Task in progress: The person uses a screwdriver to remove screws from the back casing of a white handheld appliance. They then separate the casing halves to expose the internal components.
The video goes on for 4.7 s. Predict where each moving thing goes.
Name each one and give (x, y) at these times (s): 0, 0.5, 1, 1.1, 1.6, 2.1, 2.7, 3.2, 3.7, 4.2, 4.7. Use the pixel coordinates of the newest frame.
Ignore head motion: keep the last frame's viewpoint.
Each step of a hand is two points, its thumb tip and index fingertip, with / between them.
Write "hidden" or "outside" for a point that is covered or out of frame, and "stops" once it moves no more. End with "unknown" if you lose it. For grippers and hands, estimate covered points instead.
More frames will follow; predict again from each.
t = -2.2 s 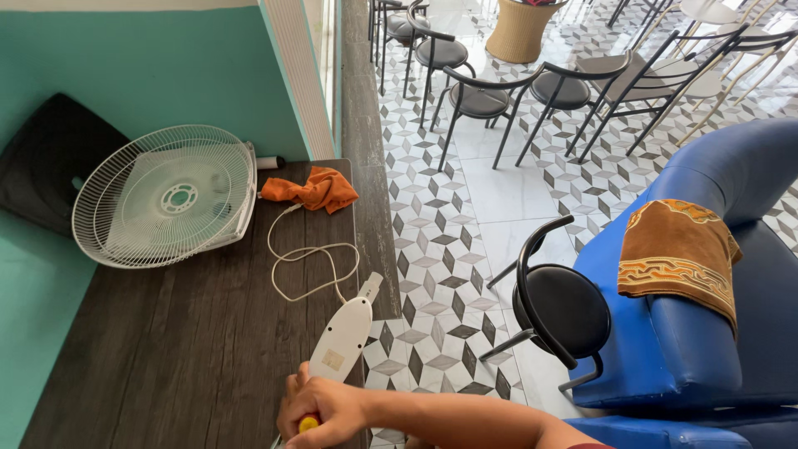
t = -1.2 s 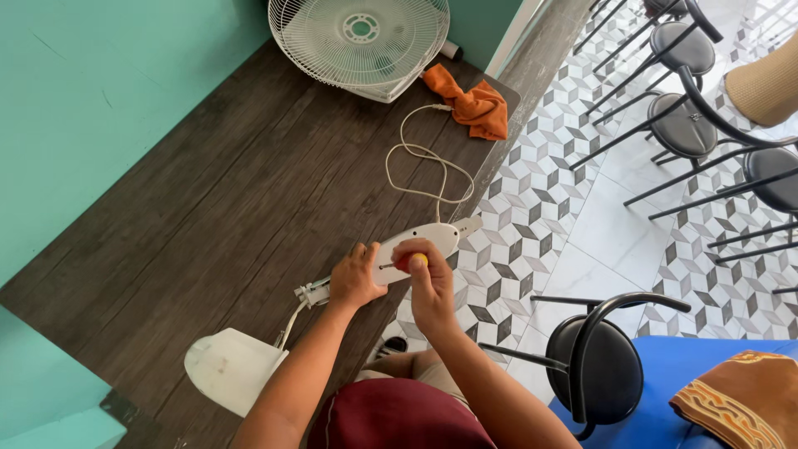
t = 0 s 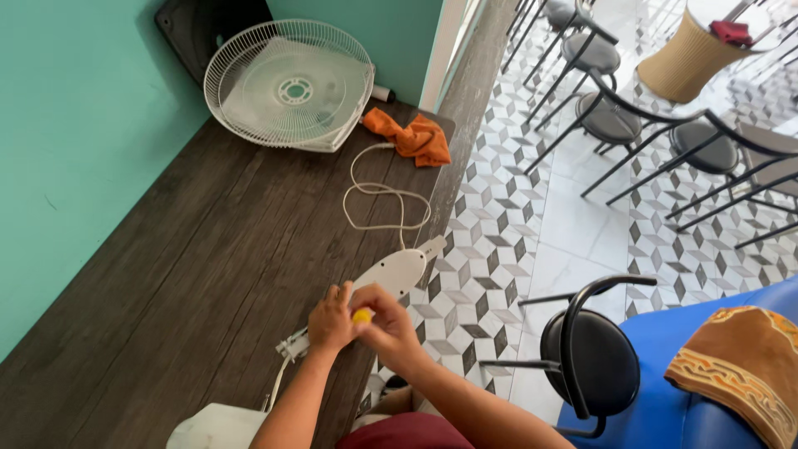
screwdriver with red and yellow handle: (360, 317) (374, 329) (373, 323) (376, 336) (383, 301) (373, 302) (366, 312) (354, 341) (371, 294) (362, 314) (368, 337)
left hand: (361, 325)/(349, 285) (361, 315)/(353, 287) (365, 310)/(356, 286) (359, 310)/(355, 286) (372, 316)/(355, 287) (371, 311)/(357, 294) (359, 307)/(353, 298) (361, 312)/(352, 295) stops
right hand: (355, 330)/(353, 314) (360, 342)/(367, 339) (354, 337)/(366, 337) (358, 361)/(377, 354) (366, 302)/(366, 306) (358, 311)/(356, 305) (351, 319)/(354, 306) (338, 352)/(349, 355) (361, 297)/(355, 297) (353, 318)/(353, 312) (355, 357)/(366, 351)

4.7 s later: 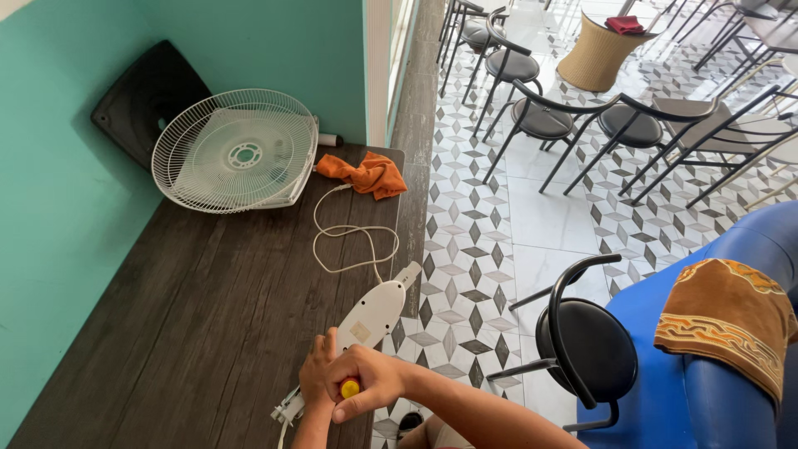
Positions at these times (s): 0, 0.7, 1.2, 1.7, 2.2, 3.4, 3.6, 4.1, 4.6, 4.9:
screwdriver with red and yellow handle: (349, 387) (350, 368) (339, 363) (348, 378) (340, 370) (339, 358) (338, 350) (342, 366) (345, 394) (330, 358)
right hand: (340, 412)/(352, 401) (333, 383)/(343, 388) (328, 375)/(331, 360) (338, 395)/(341, 396) (329, 369)/(327, 382) (326, 367)/(330, 359) (328, 349)/(328, 360) (333, 384)/(331, 378) (335, 412)/(347, 409) (319, 372)/(319, 363)

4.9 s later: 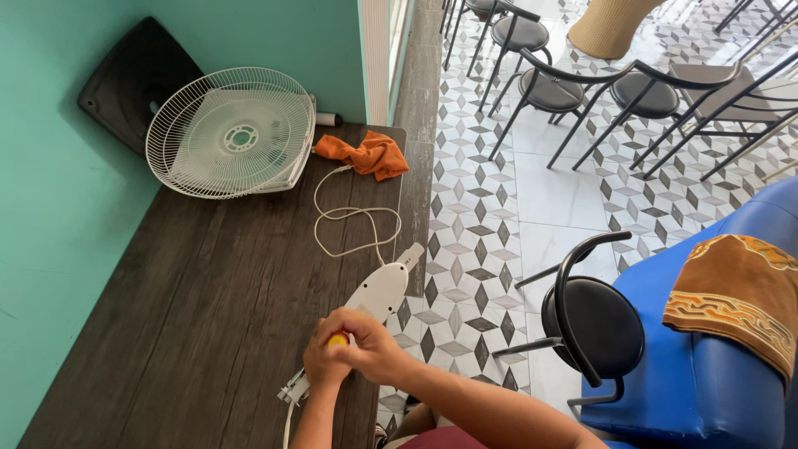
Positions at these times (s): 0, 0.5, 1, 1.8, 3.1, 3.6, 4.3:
screwdriver with red and yellow handle: (338, 340) (348, 360) (355, 372) (348, 362) (340, 346) (351, 360) (362, 353)
right hand: (327, 354)/(327, 345) (335, 380)/(338, 377) (341, 395)/(356, 387) (333, 381)/(337, 375) (328, 356)/(332, 340) (340, 376)/(347, 377) (346, 370)/(359, 368)

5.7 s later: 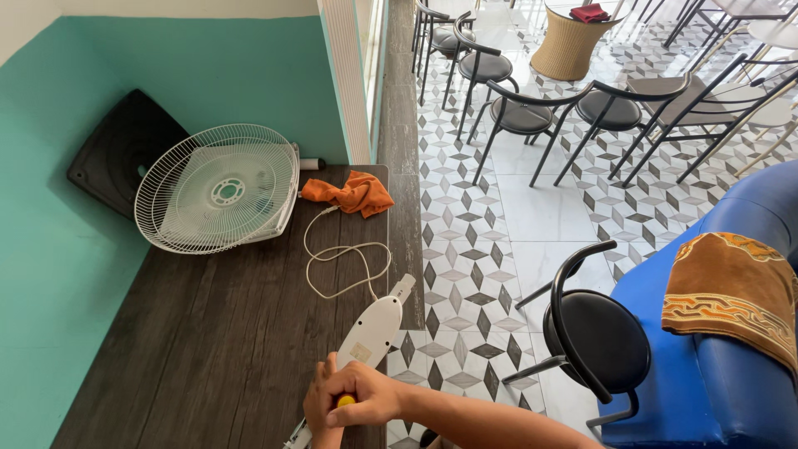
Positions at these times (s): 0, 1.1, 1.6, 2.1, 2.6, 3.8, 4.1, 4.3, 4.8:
screwdriver with red and yellow handle: (345, 400) (344, 382) (339, 388) (342, 378) (350, 388) (358, 420) (345, 393) (350, 408) (361, 399)
left hand: (349, 375)/(334, 358) (356, 377)/(336, 361) (351, 374)/(335, 359) (346, 372)/(333, 363) (350, 375)/(334, 364) (344, 374)/(330, 360) (356, 376)/(330, 365) (347, 383)/(329, 364) (354, 398)/(329, 376)
right hand: (332, 416)/(335, 420) (332, 391)/(330, 398) (323, 399)/(328, 404) (330, 382)/(327, 386) (329, 407)/(341, 397) (349, 448)/(352, 434) (334, 411)/(332, 400) (340, 424)/(351, 428) (360, 406)/(355, 410)

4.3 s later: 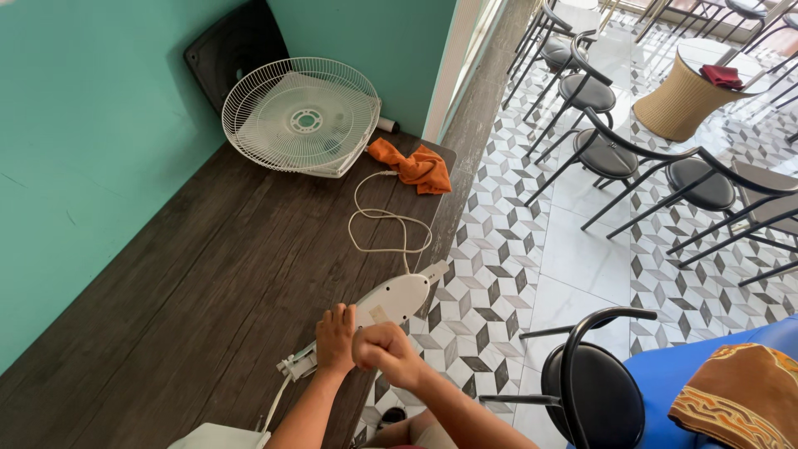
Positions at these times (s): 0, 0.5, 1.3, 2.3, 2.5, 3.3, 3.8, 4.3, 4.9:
screwdriver with red and yellow handle: (372, 345) (384, 342) (383, 361) (398, 326) (386, 329) (363, 362) (364, 337) (362, 341) (362, 353)
left hand: (361, 334)/(353, 310) (363, 350)/(350, 320) (360, 355)/(345, 326) (367, 344)/(353, 311) (363, 346)/(350, 315) (360, 328)/(355, 308) (365, 335)/(355, 315) (365, 340)/(356, 315) (360, 334)/(353, 312)
right hand: (360, 353)/(365, 362) (382, 346)/(374, 349) (372, 376)/(378, 377) (393, 322)/(390, 320) (388, 324)/(383, 336) (349, 380)/(362, 378) (347, 342)/(352, 348) (346, 352)/(349, 348) (348, 364)/(348, 357)

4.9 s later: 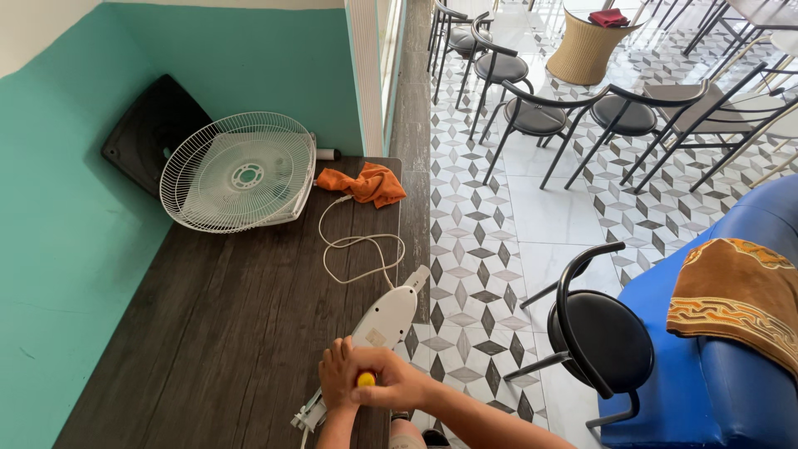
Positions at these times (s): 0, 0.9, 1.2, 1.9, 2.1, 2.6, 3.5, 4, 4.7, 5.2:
screwdriver with red and yellow handle: (365, 379) (380, 350) (375, 360) (358, 374) (364, 363) (360, 367) (365, 367) (362, 357) (359, 360) (373, 396)
right hand: (356, 395)/(354, 388) (368, 352)/(366, 356) (362, 366)/(371, 373) (348, 388)/(348, 383) (351, 373)/(357, 376) (347, 385)/(351, 379) (354, 382)/(358, 384) (352, 371)/(353, 364) (349, 376)/(345, 372) (361, 422)/(377, 416)

